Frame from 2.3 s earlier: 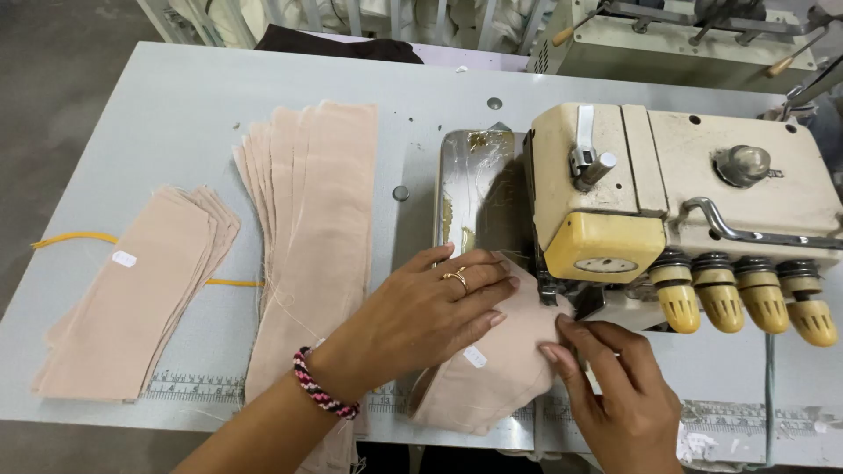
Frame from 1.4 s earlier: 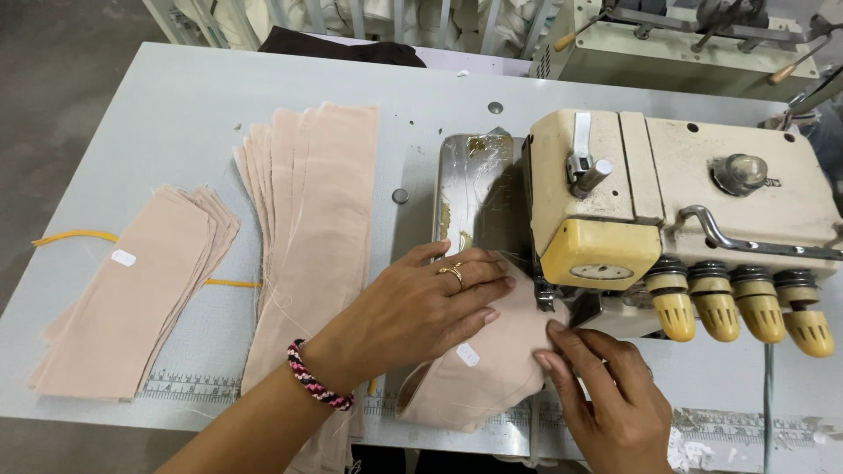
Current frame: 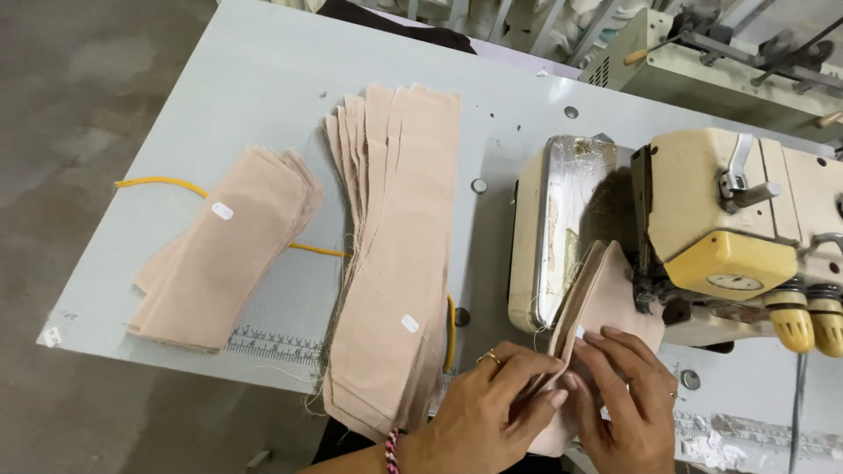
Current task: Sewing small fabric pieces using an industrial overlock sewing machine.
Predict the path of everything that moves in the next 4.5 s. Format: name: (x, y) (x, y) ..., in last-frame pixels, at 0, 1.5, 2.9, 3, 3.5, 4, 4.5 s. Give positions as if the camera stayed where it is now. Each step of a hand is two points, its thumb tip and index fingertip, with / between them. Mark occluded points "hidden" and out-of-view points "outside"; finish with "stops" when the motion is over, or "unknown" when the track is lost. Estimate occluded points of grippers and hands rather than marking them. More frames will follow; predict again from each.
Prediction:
beige fabric piece with white sticker: (599, 329) (614, 371) (616, 366) (610, 363) (618, 357) (618, 362) (613, 365)
left hand: (556, 398)/(554, 366) (574, 374)/(597, 354) (621, 384)/(651, 349) (619, 382)/(654, 340) (624, 376)/(655, 331) (626, 378)/(660, 332) (618, 378)/(659, 335)
right hand: (567, 379)/(577, 350) (598, 448)/(589, 421) (599, 448)/(586, 419) (606, 435)/(594, 414) (625, 429)/(609, 409) (617, 454)/(643, 421) outside/(623, 417)

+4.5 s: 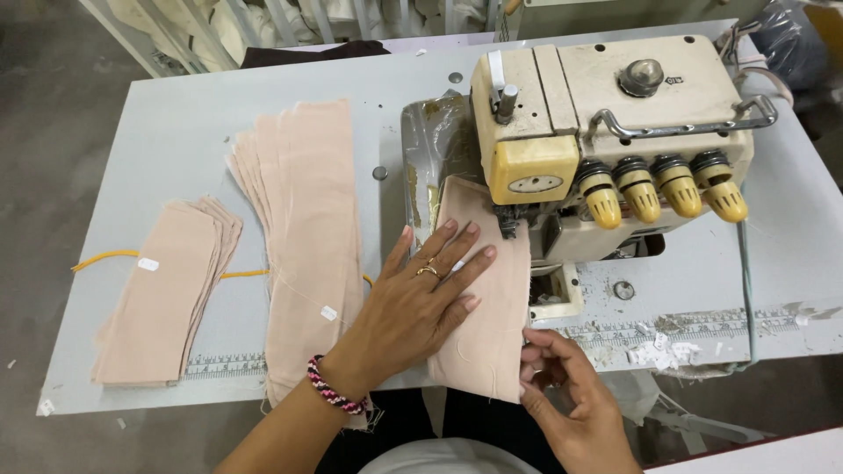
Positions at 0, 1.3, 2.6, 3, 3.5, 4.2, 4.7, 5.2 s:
beige fabric piece with white sticker: (485, 290) (485, 283) (477, 293) (475, 295) (473, 301) (487, 306) (505, 301) (509, 294)
left hand: (472, 298)/(492, 249) (477, 307)/(493, 251) (453, 394)/(459, 371) (435, 371)/(456, 344) (437, 390)/(455, 356) (435, 430)/(450, 401) (416, 419)/(427, 407) (419, 417)/(427, 403)
right hand: (519, 396)/(525, 336) (513, 374)/(514, 329) (527, 406)/(532, 371) (500, 422)/(510, 366) (497, 430)/(494, 409) (524, 418)/(519, 423) (585, 406)/(571, 394) (599, 384)/(593, 388)

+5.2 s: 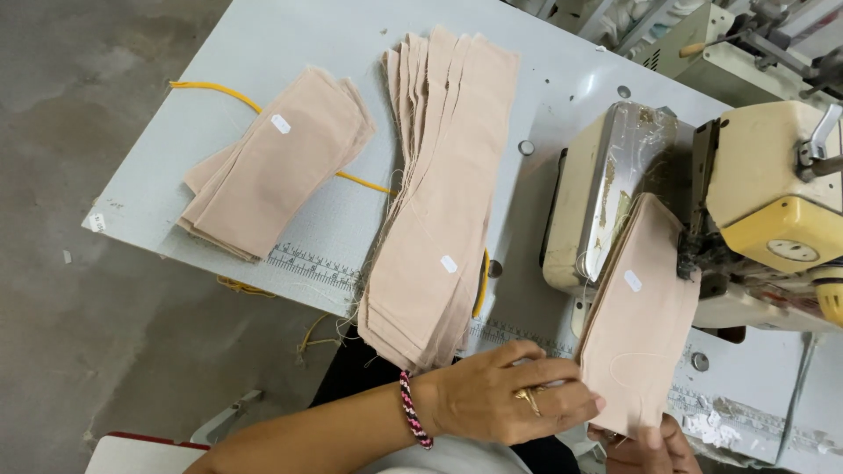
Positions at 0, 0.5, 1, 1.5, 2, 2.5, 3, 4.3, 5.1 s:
beige fabric piece with white sticker: (641, 319) (648, 317) (654, 321) (656, 326) (664, 326) (630, 329) (651, 307) (686, 239) (705, 217)
left hand: (576, 402)/(607, 395) (579, 401)/(610, 399) (607, 425)/(642, 411) (623, 434)/(659, 417) (695, 353)/(731, 313) (698, 349)/(724, 311) (695, 329)/(718, 294) (700, 281)/(709, 258) (705, 335)/(728, 308)
right hand: (653, 430)/(641, 431) (644, 423)/(639, 426) (633, 428)/(630, 434) (587, 432)/(639, 428) (608, 421)/(613, 412) (573, 433)/(571, 422) (605, 414)/(608, 400) (686, 344)/(689, 321) (692, 341)/(706, 315)

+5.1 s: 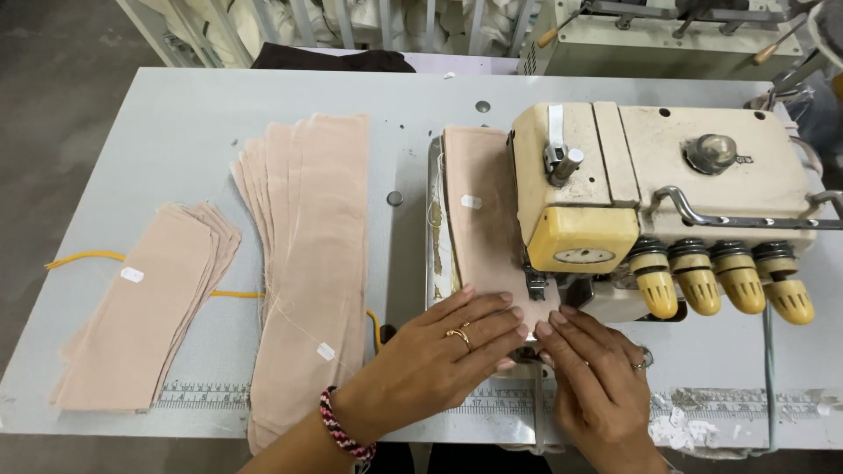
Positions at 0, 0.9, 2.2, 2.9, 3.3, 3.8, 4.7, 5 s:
beige fabric piece with white sticker: (494, 234) (491, 191) (151, 313) (145, 331) stops
beige fabric piece with white sticker: (323, 274) (323, 274) (323, 274) (343, 306) (488, 344) (400, 348) (457, 472) (458, 469)
left hand: (511, 365)/(524, 329) (502, 301)/(513, 283) (107, 305)/(88, 257) (285, 417)/(352, 390) (288, 277)/(299, 245) (235, 258)/(270, 236) outside/(420, 431) outside/(419, 433)
right hand: (549, 353)/(542, 327) (550, 388)/(546, 376) (366, 443)/(349, 405) (343, 401)/(345, 359) (554, 458)/(520, 350) outside/(577, 433) (473, 460)/(483, 441) (475, 456)/(483, 436)

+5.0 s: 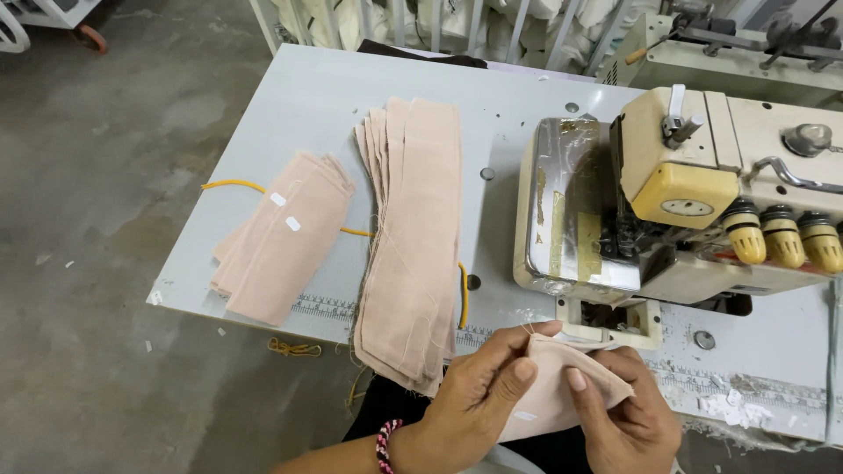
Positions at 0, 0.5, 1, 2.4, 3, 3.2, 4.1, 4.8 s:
beige fabric piece with white sticker: (553, 392) (554, 396) (550, 386) (581, 342) (578, 335) (579, 333) (573, 303) (568, 294)
left hand: (532, 366)/(554, 328) (538, 367)/(551, 332) (525, 351)/(544, 331) (575, 264)/(586, 244) (572, 252)/(577, 243) (573, 251)/(582, 239) (587, 252)/(595, 235) (584, 243)/(596, 227)
right hand: (574, 379)/(582, 364) (572, 383)/(577, 365) (597, 397)/(610, 381) (644, 303)/(666, 288) (634, 290)/(648, 279) (633, 289)/(646, 278) (632, 288)/(636, 273) (625, 300)/(632, 279)

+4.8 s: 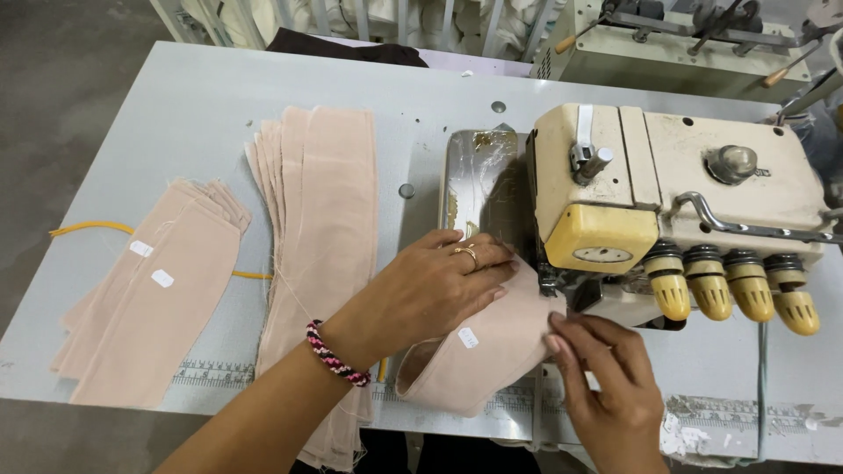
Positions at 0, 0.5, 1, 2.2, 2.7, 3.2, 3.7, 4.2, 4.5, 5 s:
beige fabric piece with white sticker: (490, 340) (490, 335) (494, 327) (511, 352) (500, 360) (500, 374) (508, 368) (501, 372) (505, 376) (498, 373)
left hand: (499, 290)/(513, 267) (494, 284)/(509, 261) (484, 283)/(497, 249) (446, 403)/(426, 408) (444, 402)/(449, 363) (442, 405)/(446, 366) (449, 405)/(460, 381) (449, 470)/(464, 428) outside/(464, 435) (516, 372)/(540, 331)
right hand: (553, 343)/(558, 319) (551, 341)/(557, 316) (561, 342)/(564, 314) (541, 416)/(534, 401) outside/(510, 450) outside outside outside outside/(483, 472) outside/(471, 456)

